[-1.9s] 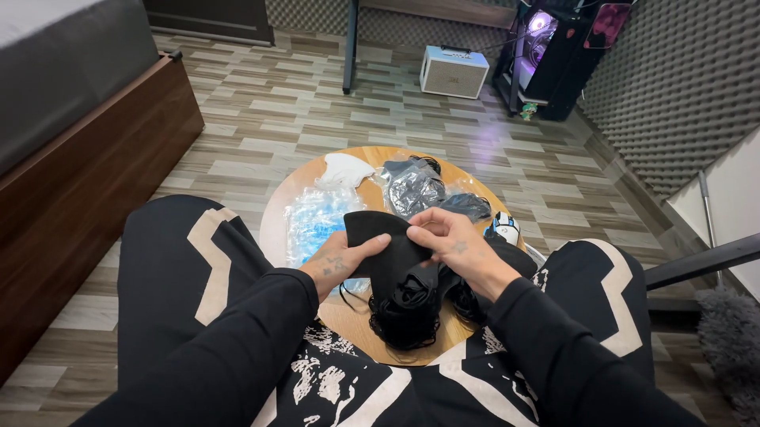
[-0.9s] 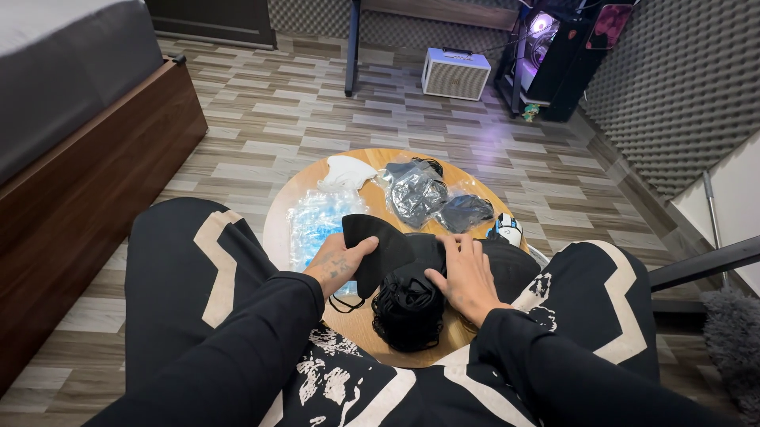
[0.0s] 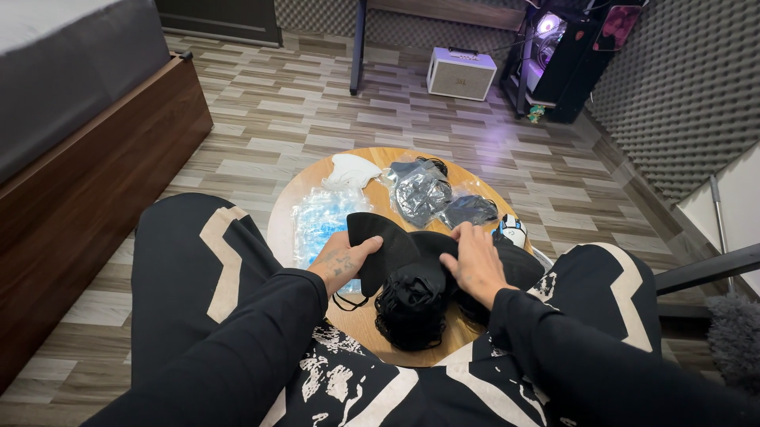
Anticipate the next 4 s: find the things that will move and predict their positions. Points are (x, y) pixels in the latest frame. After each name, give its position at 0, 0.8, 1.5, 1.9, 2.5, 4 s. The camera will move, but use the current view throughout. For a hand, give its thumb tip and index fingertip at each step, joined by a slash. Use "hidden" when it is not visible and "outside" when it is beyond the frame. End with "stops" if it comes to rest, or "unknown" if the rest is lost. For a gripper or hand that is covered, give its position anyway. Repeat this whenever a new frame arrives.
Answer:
stack of black face masks: (381, 246) (370, 236) (380, 240) (403, 245) (403, 244) (385, 237)
black face mask: (435, 251) (463, 243) (401, 252) hidden hidden hidden
left hand: (382, 236)/(378, 240) (365, 223)/(359, 227) (394, 232)/(385, 236) (369, 204)/(376, 203) (372, 207)/(381, 209) (385, 235)/(379, 244)
right hand: (444, 258)/(456, 240) (493, 229)/(486, 224) (418, 231)/(421, 228) (432, 233)/(422, 233) (428, 228)/(414, 224) (434, 264)/(450, 238)

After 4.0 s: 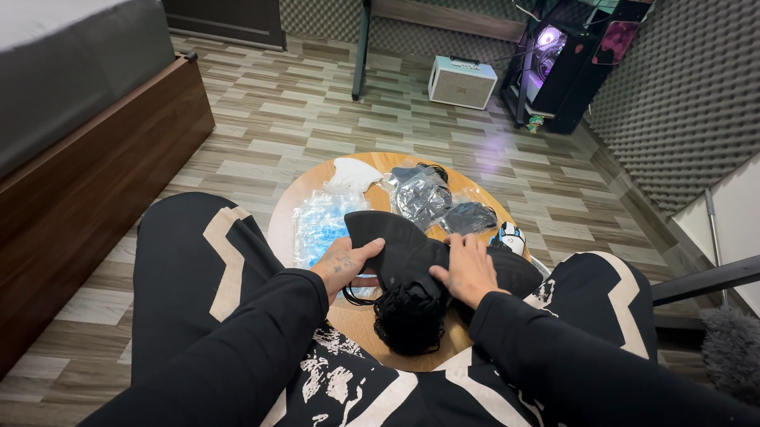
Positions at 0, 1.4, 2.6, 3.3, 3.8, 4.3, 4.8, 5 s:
stack of black face masks: (385, 242) (381, 242) (407, 254) (404, 252) (390, 245) stops
black face mask: (437, 259) (403, 245) hidden hidden hidden hidden hidden hidden
left hand: (385, 240)/(378, 249) (399, 240)/(393, 251) (377, 215)/(382, 219) (371, 203)/(390, 215) (377, 237)/(375, 248) stops
right hand: (432, 270)/(449, 245) (430, 239)/(436, 237) (429, 236)/(416, 245) (416, 227)/(416, 243) (427, 226)/(427, 235) (429, 273)/(439, 260) (434, 271)/(449, 246) (439, 265)/(451, 246)

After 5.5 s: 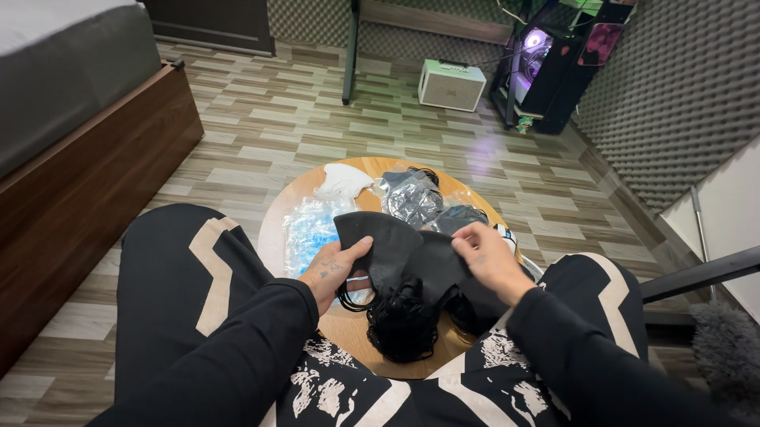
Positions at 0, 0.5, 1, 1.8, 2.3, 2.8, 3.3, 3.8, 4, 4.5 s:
stack of black face masks: (380, 243) (372, 230) (374, 237) (394, 250) (393, 255) (396, 251) (375, 246) (375, 246) (375, 247) (367, 239)
black face mask: (438, 261) (411, 288) (395, 257) hidden hidden hidden hidden hidden hidden hidden
black face mask: hidden hidden hidden hidden hidden hidden hidden (422, 260) (427, 261) (447, 249)
left hand: (371, 239)/(371, 250) (369, 231)/(364, 242) (386, 244)/(387, 257) (365, 211)/(363, 217) (358, 214)/(366, 222) (378, 208)/(380, 228) (363, 237)/(360, 252) (364, 238)/(361, 250) (365, 240)/(363, 252) (357, 231)/(354, 245)
right hand: (456, 246)/(455, 242) (417, 255)/(415, 256) (402, 233)/(410, 230) (413, 225)/(406, 230) (406, 228)/(403, 242) (410, 219)/(406, 230) (428, 259)/(436, 244) (430, 264)/(442, 245) (439, 256)/(446, 251) (479, 232)/(474, 226)

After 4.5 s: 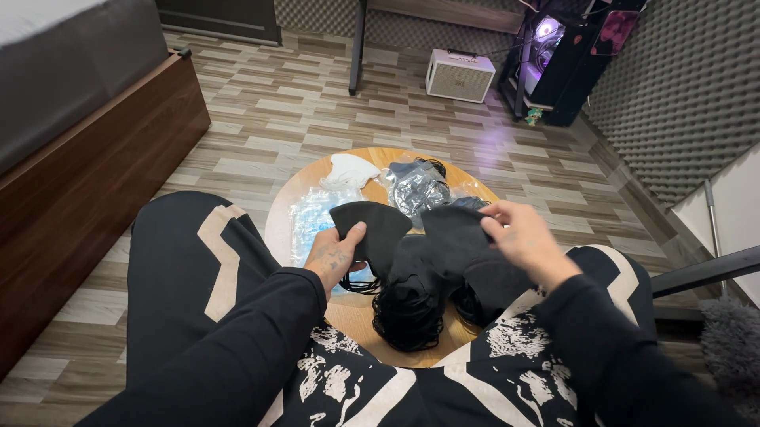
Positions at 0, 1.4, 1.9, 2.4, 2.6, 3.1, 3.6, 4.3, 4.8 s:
stack of black face masks: (373, 230) (400, 245) (407, 251) (407, 248) (403, 248) (390, 241) (393, 241) (394, 243) (384, 233)
black face mask: (454, 241) (407, 248) hidden hidden hidden hidden hidden hidden hidden
black face mask: hidden hidden hidden hidden hidden hidden hidden (440, 250) (456, 245)
left hand: (363, 222)/(359, 236) (380, 218)/(384, 234) (373, 210)/(375, 214) (372, 206)/(376, 209) (401, 240)/(394, 256) (379, 239)/(378, 251) (380, 240)/(379, 251) (379, 240)/(379, 252) (372, 228)/(371, 240)
right hand: (486, 224)/(481, 218) (418, 220)/(429, 212) (427, 225)/(414, 231) (425, 222)/(411, 227) (419, 219)/(410, 222) (431, 250)/(438, 235) (429, 262)/(445, 241) (448, 249)/(454, 237) (479, 226)/(478, 219)

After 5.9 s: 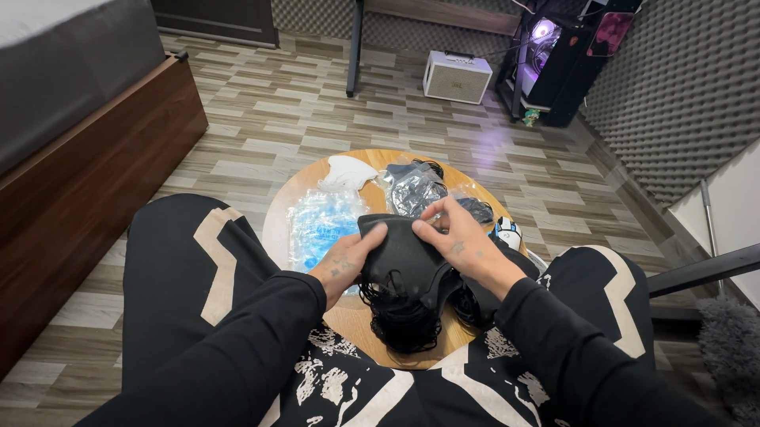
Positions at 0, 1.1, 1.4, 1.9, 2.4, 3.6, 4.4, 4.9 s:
stack of black face masks: (395, 247) (403, 253) (400, 253) (395, 244) (396, 243) (383, 233) (396, 246) (401, 258)
black face mask: hidden hidden hidden hidden (442, 250) (403, 251) (405, 250) hidden
left hand: (386, 222)/(389, 245) (385, 213)/(389, 229) (390, 247)/(390, 262) (381, 235)/(380, 249) (382, 237)/(381, 250) (378, 233)/(377, 244) (372, 199)/(390, 230) (380, 215)/(378, 223)
right hand: (414, 228)/(424, 221) (419, 222)/(411, 226) (414, 216)/(409, 226) (431, 270)/(443, 254) (439, 264)/(452, 242) (422, 231)/(431, 232) (419, 229)/(427, 232) (418, 227)/(409, 232)

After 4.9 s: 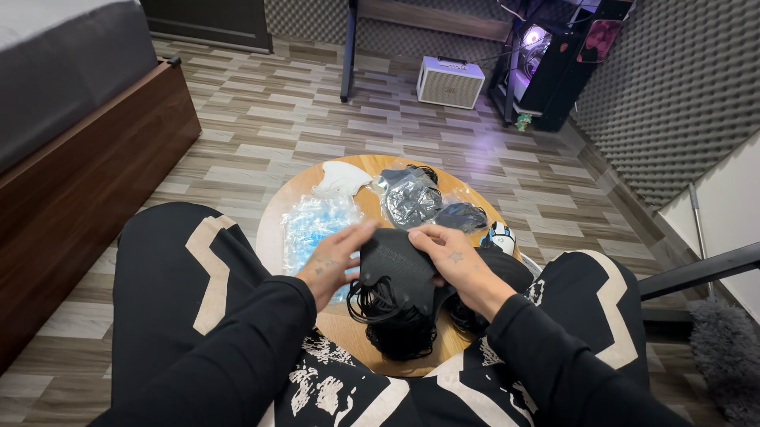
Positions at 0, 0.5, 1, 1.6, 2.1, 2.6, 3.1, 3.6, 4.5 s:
stack of black face masks: (395, 263) (395, 265) (398, 259) (388, 248) (383, 250) (377, 248) (359, 235) (367, 241) (394, 257)
black face mask: hidden hidden hidden hidden (427, 269) (429, 273) (433, 275) (385, 249) hidden
left hand: (374, 221)/(373, 228) (365, 219)/(374, 226) (390, 253)/(389, 265) (377, 241)/(373, 251) (375, 244)/(372, 254) (370, 241)/(366, 251) (354, 228)/(349, 240) (366, 246)/(364, 254) (359, 217)/(369, 220)
right hand: (412, 233)/(403, 237) (413, 241)/(398, 250) (404, 224)/(400, 227) (423, 276)/(436, 253) (434, 269)/(447, 257) (453, 265)/(450, 251) (466, 251)/(464, 250) (403, 227)/(409, 227) (412, 231)/(401, 230)

